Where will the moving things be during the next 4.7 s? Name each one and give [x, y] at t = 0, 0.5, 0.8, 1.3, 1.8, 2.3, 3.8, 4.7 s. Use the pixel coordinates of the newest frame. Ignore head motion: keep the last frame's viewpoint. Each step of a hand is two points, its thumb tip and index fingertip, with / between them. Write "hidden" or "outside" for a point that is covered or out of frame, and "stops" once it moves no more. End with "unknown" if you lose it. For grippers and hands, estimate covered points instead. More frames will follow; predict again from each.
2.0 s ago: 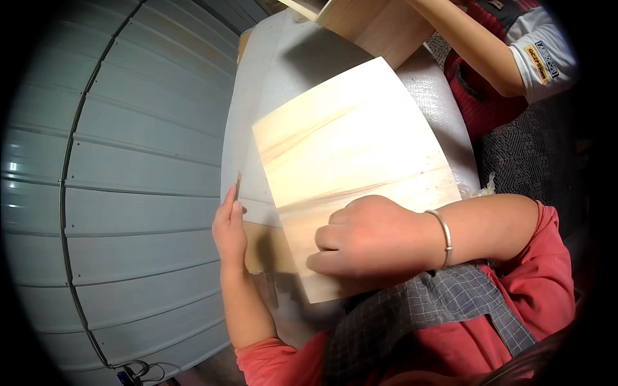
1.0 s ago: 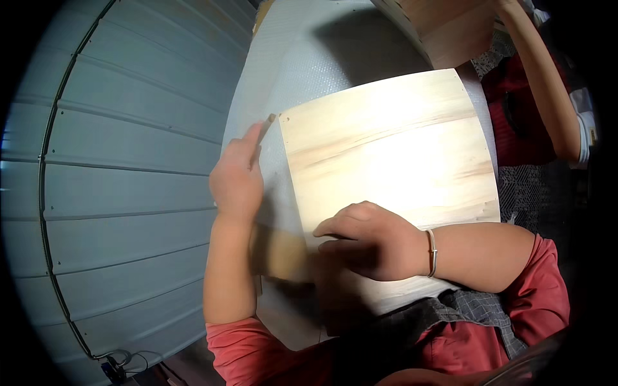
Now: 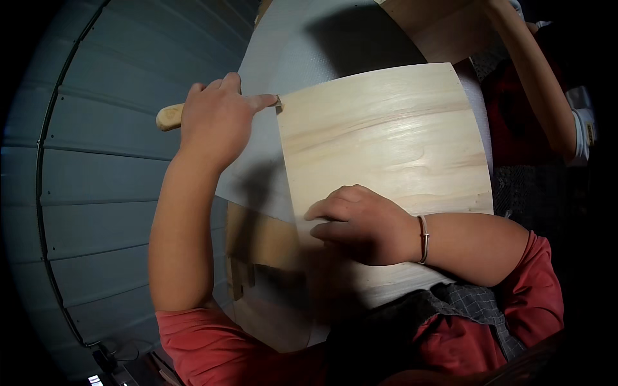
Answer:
putty knife with wooden handle: [220, 109] [211, 125] [231, 151] [227, 158] [233, 158] [251, 217] [283, 251] [279, 259]
left hand: [242, 101]/[266, 96] [236, 120]/[257, 112] [248, 143]/[271, 129] [243, 148]/[265, 136] [252, 148]/[273, 134] [265, 211]/[286, 188] [290, 246]/[307, 223] [293, 258]/[310, 237]
right hand: [337, 243]/[320, 236] [336, 242]/[322, 238] [334, 243]/[321, 237] [333, 242]/[329, 240] [335, 242]/[321, 235] [356, 154]/[349, 161] [357, 142]/[352, 145] [354, 135]/[349, 139]

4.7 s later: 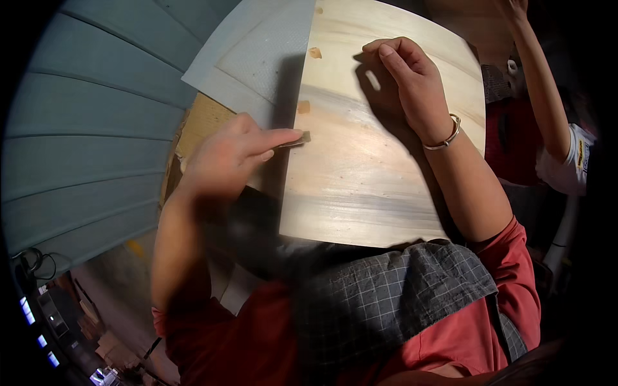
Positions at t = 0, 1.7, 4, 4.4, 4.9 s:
putty knife with wooden handle: [243, 152] [239, 223] [227, 238] [230, 230] [206, 241]
left hand: [260, 155]/[291, 133] [250, 215]/[281, 200] [245, 233]/[273, 210] [255, 223]/[277, 202] [232, 237]/[255, 210]
right hand: [379, 47]/[369, 51] [370, 75]/[366, 63] [361, 67]/[363, 62] [356, 63]/[358, 56] [354, 71]/[354, 66]

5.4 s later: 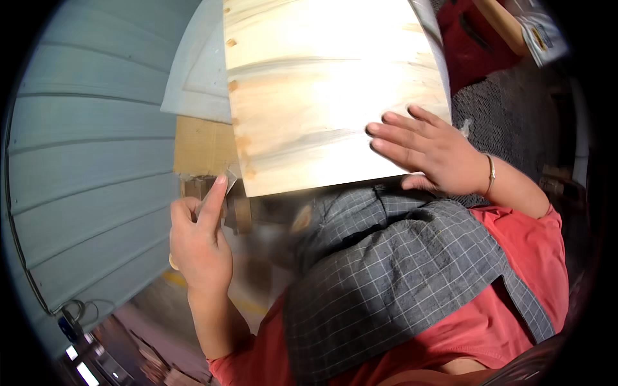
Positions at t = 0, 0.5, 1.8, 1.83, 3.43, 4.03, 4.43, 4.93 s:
putty knife with wooden handle: [205, 212] [256, 164] [433, 128] [429, 128] outside outside outside outside
plastic bag of wood filler: hidden [428, 136] [494, 116] [493, 116] [447, 150] stops
left hand: [207, 222]/[221, 181] [246, 179]/[288, 136] [454, 121]/[445, 104] [450, 120]/[444, 105] outside outside outside outside
right hand: [403, 177]/[376, 138] [423, 161]/[444, 131] [469, 109]/[484, 97] [469, 109]/[486, 96] [430, 151]/[434, 141] stops

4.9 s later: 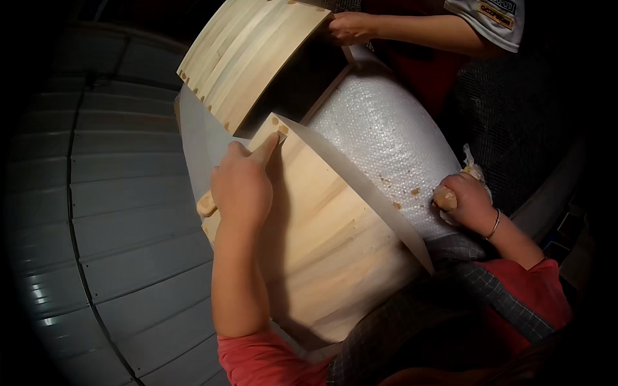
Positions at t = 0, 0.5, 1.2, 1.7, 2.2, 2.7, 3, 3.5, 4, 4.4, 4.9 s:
putty knife with wooden handle: [241, 172] [234, 156] [282, 204] [275, 209] [313, 241] [314, 235] [309, 231] [330, 250] [331, 251] [318, 251] [356, 272]
plastic bag of wood filler: [458, 191] [458, 192] [457, 192] [460, 192] [462, 200] [467, 204] [467, 203] [467, 204] [468, 206] [472, 213] [475, 224]
left hand: [252, 164]/[272, 138] [252, 140]/[264, 123] [293, 201]/[320, 171] [295, 207]/[312, 177] [326, 242]/[351, 215] [326, 237]/[354, 212] [323, 235]/[357, 213] [340, 256]/[374, 235] [348, 257]/[387, 235] [338, 256]/[373, 233] [365, 278]/[398, 258]
right hand: [441, 202]/[444, 192] [440, 201]/[443, 194] [441, 203]/[442, 193] [443, 202]/[446, 193] [444, 208]/[447, 198] [445, 214]/[450, 202] [447, 211]/[452, 200] [448, 211]/[451, 201] [449, 213]/[453, 202] [448, 221]/[457, 209] [452, 229]/[460, 218]

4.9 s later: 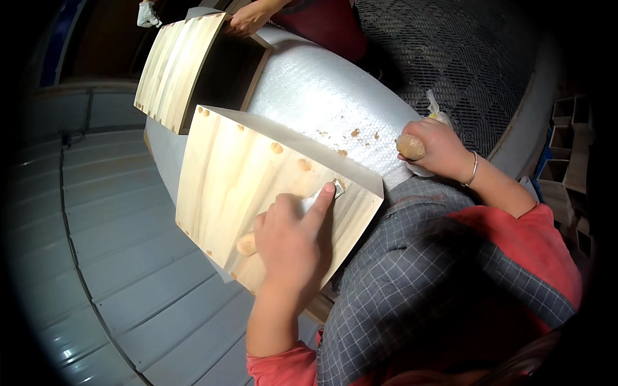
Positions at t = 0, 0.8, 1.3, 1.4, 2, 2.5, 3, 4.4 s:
putty knife with wooden handle: [294, 214] [287, 206] [317, 220] [314, 223] [302, 231] [318, 229] [292, 248] [234, 283]
plastic bag of wood filler: [422, 140] [427, 142] [426, 145] [427, 145] [400, 136] [389, 138] stops
left hand: [308, 220]/[332, 189] [306, 213]/[337, 184] [338, 225]/[359, 197] [336, 227]/[356, 197] [321, 234]/[339, 202] [331, 236]/[343, 202] [298, 252]/[299, 219] [243, 287]/[225, 270]
right hand: [402, 156]/[406, 141] [405, 159]/[413, 144] [406, 160]/[411, 146] [408, 159]/[412, 145] [381, 153]/[384, 137] [396, 169]/[375, 159] [386, 182]/[358, 193] [380, 156]/[375, 188]

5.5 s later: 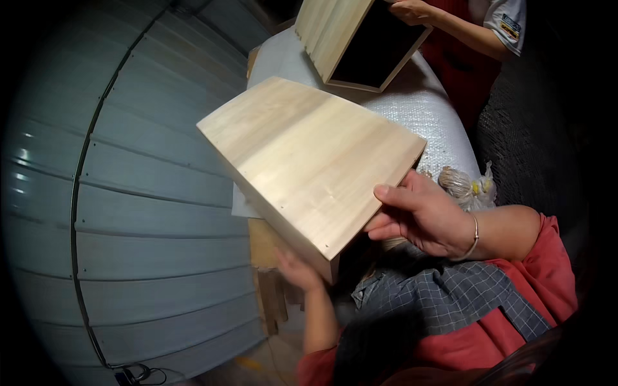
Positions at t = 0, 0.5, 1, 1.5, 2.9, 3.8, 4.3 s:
light wooden box: [309, 169] [313, 169] [304, 179] [298, 182] [295, 184] [298, 183] [295, 188]
putty knife with wooden handle: hidden [267, 277] [228, 240] [220, 260] [194, 260] [195, 263] [204, 267]
left hand: [288, 252]/[278, 246] [267, 271]/[246, 265] [236, 239]/[220, 222] [221, 247]/[216, 229] [202, 253]/[211, 232] [207, 255]/[216, 237] [215, 259]/[223, 238]
right hand: [379, 186]/[365, 182] [412, 122]/[402, 124] [415, 131]/[401, 129] [417, 133]/[403, 133] [418, 143]/[404, 135] [418, 139]/[406, 134] [414, 147]/[405, 137]

